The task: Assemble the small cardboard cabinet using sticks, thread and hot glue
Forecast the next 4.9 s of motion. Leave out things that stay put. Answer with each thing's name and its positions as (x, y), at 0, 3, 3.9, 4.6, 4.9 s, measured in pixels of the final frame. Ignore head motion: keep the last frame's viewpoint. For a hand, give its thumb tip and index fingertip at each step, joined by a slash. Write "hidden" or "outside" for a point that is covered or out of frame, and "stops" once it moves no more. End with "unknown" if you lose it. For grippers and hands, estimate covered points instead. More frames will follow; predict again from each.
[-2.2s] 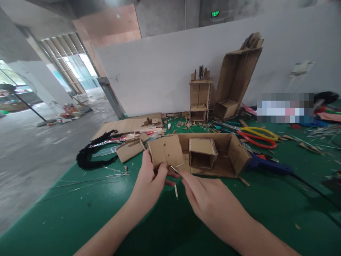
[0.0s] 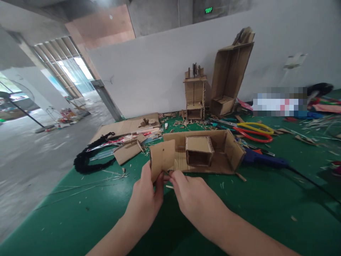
small cardboard panel with two holes: (163, 158) (138, 140) hidden (148, 143) (149, 144)
left hand: (160, 174)/(157, 161) (142, 147)/(143, 138) unknown
right hand: (177, 182)/(170, 181) (161, 145)/(160, 150) (162, 143)/(158, 144) (156, 154)/(154, 158) (158, 154)/(156, 154)

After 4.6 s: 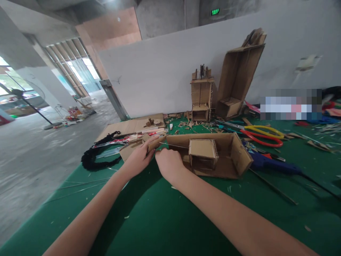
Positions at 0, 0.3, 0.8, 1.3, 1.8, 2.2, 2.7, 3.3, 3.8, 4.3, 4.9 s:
small cardboard panel with two holes: (155, 143) (156, 143) (156, 144) (157, 144) (158, 142) (160, 140) (161, 143) (164, 150) (170, 151) stops
left hand: (154, 150)/(159, 135) (154, 152)/(159, 138) (152, 151)/(155, 148) (152, 150)/(153, 152) (153, 150)/(155, 150) (156, 148)/(157, 148) (163, 155)/(163, 153) (166, 167)/(163, 171) (166, 169)/(169, 158) (165, 175)/(166, 144) (174, 175)/(174, 144)
right hand: (162, 154)/(160, 158) (164, 154)/(162, 154) (165, 153)/(161, 153) (165, 152)/(162, 152) (166, 152)/(163, 151) (165, 152)/(164, 150) (168, 152)/(165, 152) (215, 139)/(211, 132) (222, 171)/(210, 135) (232, 167)/(211, 136) (217, 170)/(211, 136)

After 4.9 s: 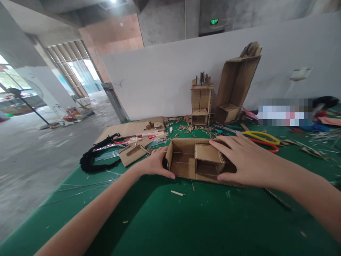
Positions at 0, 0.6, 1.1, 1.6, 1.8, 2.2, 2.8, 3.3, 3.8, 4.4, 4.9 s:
small cardboard panel with two holes: (169, 155) (166, 155) (164, 152) (163, 152) (164, 152) (163, 152) (161, 140) (164, 145) stops
cardboard cabinet with inner box: (211, 161) (207, 160) (201, 155) (200, 154) (201, 155) (202, 155) (200, 148) (198, 153) stops
blue hot glue gun: (266, 171) (266, 171) (273, 152) (280, 135) (260, 125) (234, 127) (247, 128) (243, 129) (242, 159) stops
left hand: (174, 180)/(174, 147) (174, 177)/(172, 149) (170, 173)/(167, 147) (168, 171)/(168, 147) (169, 173)/(168, 149) (170, 173)/(166, 156) (166, 157)/(165, 142) (169, 159)/(164, 159) stops
right hand: (216, 175)/(210, 141) (244, 170)/(236, 132) unknown

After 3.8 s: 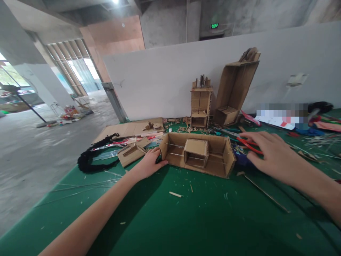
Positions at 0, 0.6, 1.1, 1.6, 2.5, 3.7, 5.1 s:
small cardboard panel with two holes: (164, 146) (163, 147) (164, 146) (164, 147) (156, 116) (192, 105) (188, 97)
cardboard cabinet with inner box: (197, 154) (197, 154) (198, 154) (198, 154) (187, 138) (192, 139) (193, 137)
blue hot glue gun: (242, 159) (242, 159) (242, 159) (242, 159) (242, 159) (243, 161) (275, 84)
left hand: (168, 161)/(163, 160) (168, 161)/(164, 160) (168, 161)/(164, 160) (167, 161)/(164, 160) (153, 128)/(156, 125) (168, 112)/(180, 105) (176, 104)/(176, 104)
right hand: (248, 151)/(240, 139) (239, 149)/(220, 149) (237, 151)/(229, 156) (235, 153)/(224, 153) (211, 170)/(211, 159) (255, 166)/(245, 155) (252, 94)/(252, 114)

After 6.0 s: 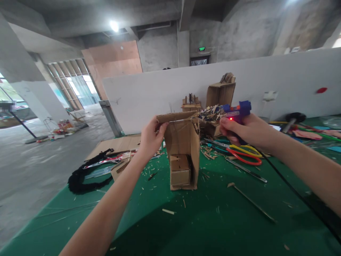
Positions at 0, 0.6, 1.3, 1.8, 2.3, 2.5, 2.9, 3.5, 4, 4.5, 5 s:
small cardboard panel with two holes: (177, 117) (177, 116) (176, 116) (176, 118) (174, 121) (174, 121) (173, 121) (174, 120) (173, 121) stops
cardboard cabinet with inner box: (182, 152) (182, 152) (182, 152) (182, 152) (182, 150) (182, 150) (182, 149) (183, 148) (183, 147) stops
blue hot glue gun: (233, 114) (234, 115) (247, 120) (240, 107) (232, 100) (231, 100) (234, 101) (244, 104) (237, 95) (231, 97) (229, 98)
left hand: (166, 123)/(167, 123) (166, 123)/(167, 122) (166, 124)/(167, 122) (166, 122)/(168, 122) (165, 121)/(168, 119) (165, 122)/(168, 119) (164, 122)/(168, 119) (166, 121)/(169, 119) (166, 121)/(168, 118) (168, 122)/(169, 117) (166, 122)/(170, 115)
right hand: (217, 119)/(225, 133) (219, 123)/(234, 135) (229, 130)/(243, 142) (229, 120)/(226, 134) (220, 117)/(231, 130) (220, 116)/(232, 129) (224, 117)/(237, 130) (234, 123)/(250, 140) (226, 111)/(223, 129) (221, 112)/(232, 128) (219, 109)/(216, 122)

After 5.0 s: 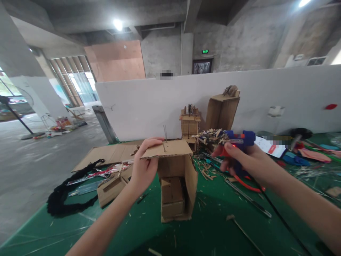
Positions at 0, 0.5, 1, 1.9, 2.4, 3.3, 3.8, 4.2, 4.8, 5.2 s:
small cardboard panel with two holes: (167, 149) (174, 155) (177, 159) (173, 159) (179, 154) (180, 154) (181, 156) (182, 155) (183, 159) (187, 159)
cardboard cabinet with inner box: (177, 181) (180, 183) (182, 185) (178, 188) (186, 185) (185, 204) (183, 205) (184, 204) (189, 211) (192, 216)
blue hot glue gun: (236, 140) (212, 150) (210, 150) (217, 158) (232, 178) (300, 219) (300, 220) (291, 207) (294, 219) (290, 212)
left hand: (157, 150)/(162, 143) (170, 159)/(170, 147) (170, 159)/(175, 147) (172, 233)/(174, 213) (177, 196)/(179, 188) (167, 183)/(173, 158) (173, 178)/(187, 163) (178, 177)/(186, 164) (175, 187)/(182, 171) (196, 194)/(193, 171)
right hand: (222, 143)/(217, 152) (198, 150)/(197, 152) (198, 152)/(195, 150) (197, 162)/(199, 157) (203, 182)/(207, 182) (261, 222)/(238, 208) (268, 230)/(243, 207) (263, 212)/(243, 207) (268, 230)/(245, 225) (263, 225)/(247, 225)

